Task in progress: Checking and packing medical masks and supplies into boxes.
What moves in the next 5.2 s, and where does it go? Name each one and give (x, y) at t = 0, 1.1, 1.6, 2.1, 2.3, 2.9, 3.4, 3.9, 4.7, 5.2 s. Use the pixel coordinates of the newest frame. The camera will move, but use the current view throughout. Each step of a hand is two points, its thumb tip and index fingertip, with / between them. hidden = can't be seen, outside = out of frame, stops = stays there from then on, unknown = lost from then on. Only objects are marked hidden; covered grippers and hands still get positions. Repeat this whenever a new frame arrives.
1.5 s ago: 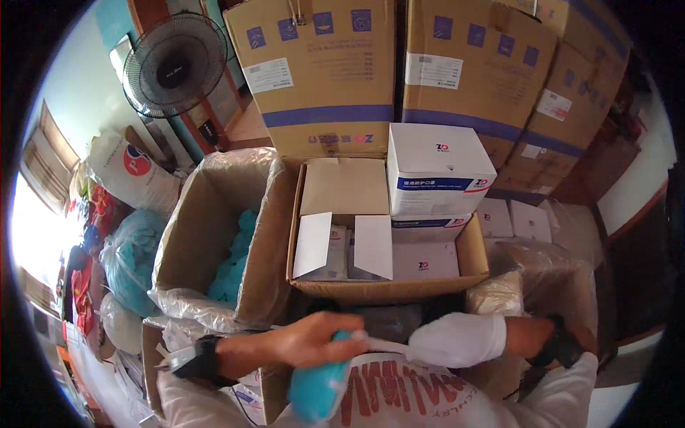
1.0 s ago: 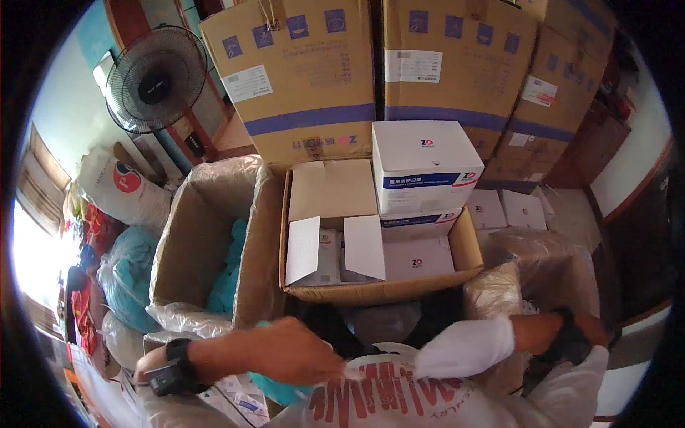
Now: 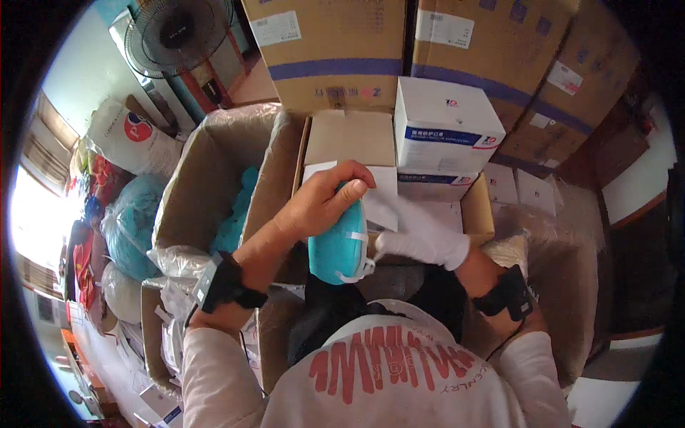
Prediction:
stack of teal masks: (338, 242) (318, 187) (315, 189) (203, 227) (190, 224) hidden hidden hidden hidden hidden
bunch of white elastic straps: (364, 262) (332, 241) (344, 184) (426, 192) (589, 240) (546, 269) hidden hidden hidden hidden
bunch of white mask pouches: (342, 199) (342, 199) (342, 199) (342, 199) (342, 199) (342, 199) (342, 199) (342, 199) (329, 199) (347, 171)
left hand: (365, 186)/(368, 186) (300, 123)/(303, 144) (305, 142)/(308, 153) (169, 221)/(168, 229) (174, 227)/(171, 227) (339, 210)/(343, 213) (345, 216)/(344, 218) (404, 233)/(409, 212) (315, 209)/(310, 203) (324, 182)/(324, 178)
right hand: (383, 220)/(378, 199) (341, 172)/(322, 175) (344, 199)/(336, 184) (446, 199)/(436, 178) (598, 225)/(591, 218) (556, 260)/(562, 268) (553, 269)/(556, 274) (413, 210)/(407, 198) (340, 212)/(343, 211) (375, 190)/(376, 188)

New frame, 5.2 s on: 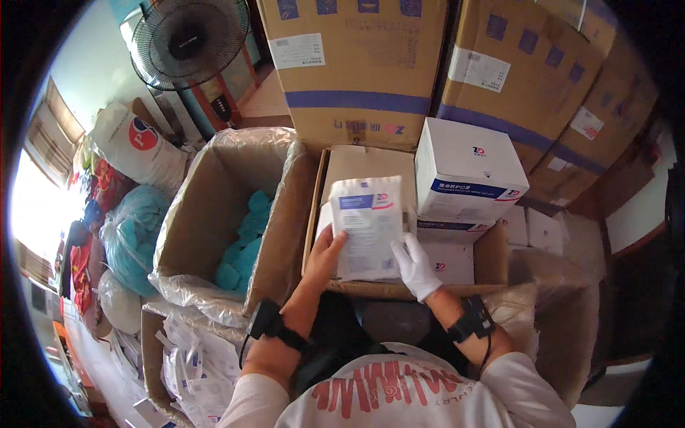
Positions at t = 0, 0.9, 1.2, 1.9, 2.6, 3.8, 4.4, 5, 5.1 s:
bunch of white mask pouches: (368, 228) (380, 283) (367, 284) (352, 290) (355, 334) (332, 315) (355, 360) (348, 356) (347, 355)
stack of teal masks: hidden hidden hidden hidden hidden (343, 317) (360, 369) (357, 347) (352, 342)
left hand: (340, 232)/(339, 224) (377, 249)/(377, 234) (370, 247)/(371, 239) (362, 268)/(358, 262) (367, 309)/(366, 302) (323, 271)/(323, 271) (370, 322)/(368, 320) (360, 297)/(362, 306) (354, 290)/(358, 301)
right hand: (394, 246)/(394, 242) (409, 235)/(408, 225) (399, 247)/(398, 231) (378, 264)/(381, 259) (382, 316)/(379, 311) (385, 338)/(385, 331) (379, 331)/(383, 328) (377, 385)/(386, 376) (377, 389)/(386, 380)

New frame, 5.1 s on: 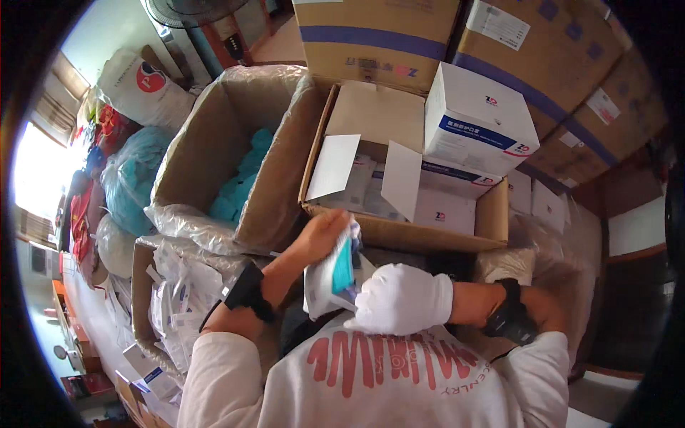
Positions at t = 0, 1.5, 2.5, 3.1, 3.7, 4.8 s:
bunch of white mask pouches: (334, 276) (339, 229) (350, 222) (343, 204) (339, 209) (327, 220)
stack of teal masks: (342, 270) (353, 233) (332, 245) (362, 273) (355, 267) (351, 277)
left hand: (350, 217)/(354, 230) (319, 189)/(318, 191) (297, 187)/(304, 201) (305, 201)/(304, 199) (307, 213)/(309, 210) (305, 207)/(306, 202)
right hand: (364, 325)/(374, 315) (356, 218)/(354, 201) (367, 290)/(343, 278) (367, 243)/(364, 232) (358, 224)/(353, 209) (356, 228)/(360, 222)

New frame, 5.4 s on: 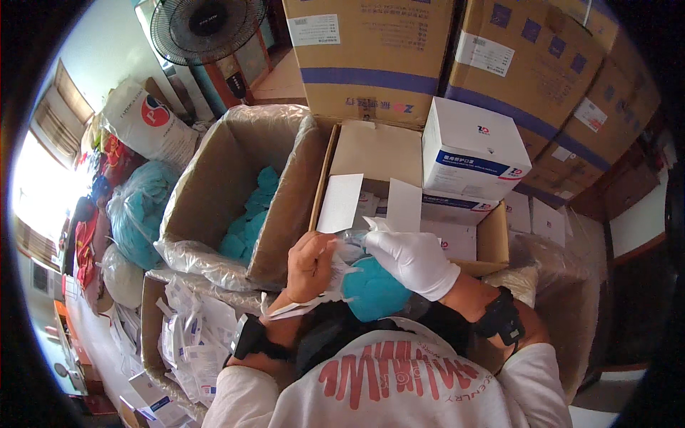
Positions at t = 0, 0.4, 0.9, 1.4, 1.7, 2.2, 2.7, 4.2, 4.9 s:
bunch of white mask pouches: (348, 251) (341, 262) (340, 266) (341, 267) (325, 249) (362, 255) (331, 269) (329, 295) (180, 322)
stack of teal masks: (375, 290) (376, 292) (380, 294) (376, 310) (373, 273) (480, 230) (420, 300) (395, 330) (472, 197)
left hand: (328, 241)/(329, 238) (326, 244)/(328, 242) (330, 257)/(335, 254) (330, 254)/(335, 250) (309, 234)/(307, 236) (299, 245)/(300, 236) (309, 254)/(315, 249) (353, 294)/(354, 275) (149, 318)/(138, 321)
right hand: (376, 249)/(373, 240) (371, 253)/(367, 244) (371, 248)/(361, 238) (356, 269)/(352, 261) (388, 220)/(377, 217) (500, 151)/(483, 158) (372, 271)/(362, 259) (355, 295)/(360, 294) (477, 168)/(461, 171)

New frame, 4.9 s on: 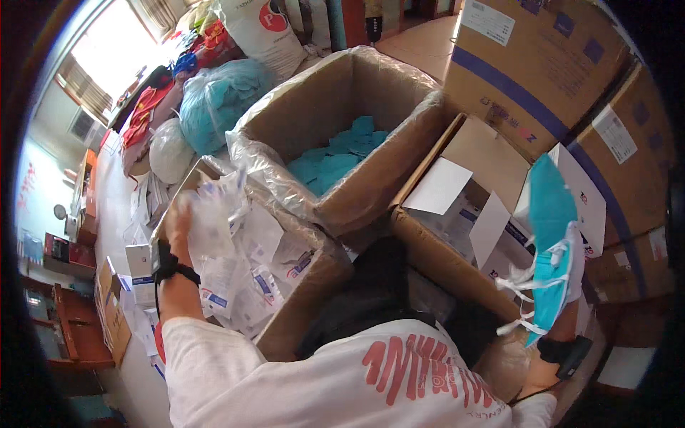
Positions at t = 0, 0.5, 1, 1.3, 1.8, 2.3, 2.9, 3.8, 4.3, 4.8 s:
bunch of white mask pouches: (214, 219) (248, 242) stops
stack of teal masks: (551, 246) (510, 269) (529, 274) (518, 286) (517, 303) (501, 299) (501, 270) (487, 260) (483, 250) (491, 263)
left hand: (185, 203)/(171, 201) (440, 211)/(460, 188) (492, 241)/(490, 235) (497, 230)/(494, 237) (481, 195)/(478, 188) (503, 279)/(506, 256) (487, 264)/(492, 240) (468, 233)/(474, 227) (454, 223)/(463, 216) (470, 218)/(473, 213)
right hand: (567, 225)/(554, 219) (513, 244)/(514, 239) (545, 248)/(535, 252) (537, 250)/(526, 253) (534, 263)/(540, 254) (502, 247)/(506, 226) (521, 280)/(515, 263) (512, 276)/(513, 272) (502, 274)/(513, 263) (521, 278)/(531, 267)

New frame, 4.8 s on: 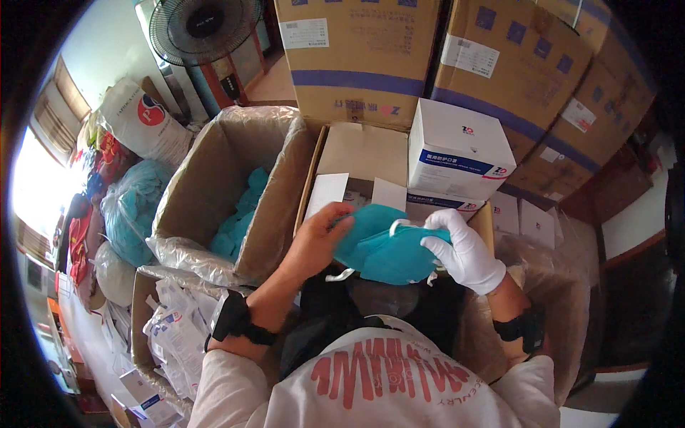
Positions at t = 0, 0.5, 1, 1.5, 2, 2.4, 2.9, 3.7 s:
stack of teal masks: (387, 246) (387, 249) (375, 247) (381, 243) (381, 246) (367, 245) (373, 265) (310, 207)
left hand: (347, 218)/(351, 211) (359, 235)/(365, 221) (325, 211)/(327, 203) (350, 224)/(360, 217) (366, 228)/(371, 204) (351, 214)/(363, 198) (406, 217)/(405, 205) (333, 152)/(321, 166)
right hand: (426, 243)/(430, 228) (427, 226)/(428, 215) (422, 242)/(422, 235) (407, 221)/(414, 213) (406, 216)/(403, 204) (398, 222)/(388, 228) (401, 225)/(392, 218) (420, 244)/(411, 253)

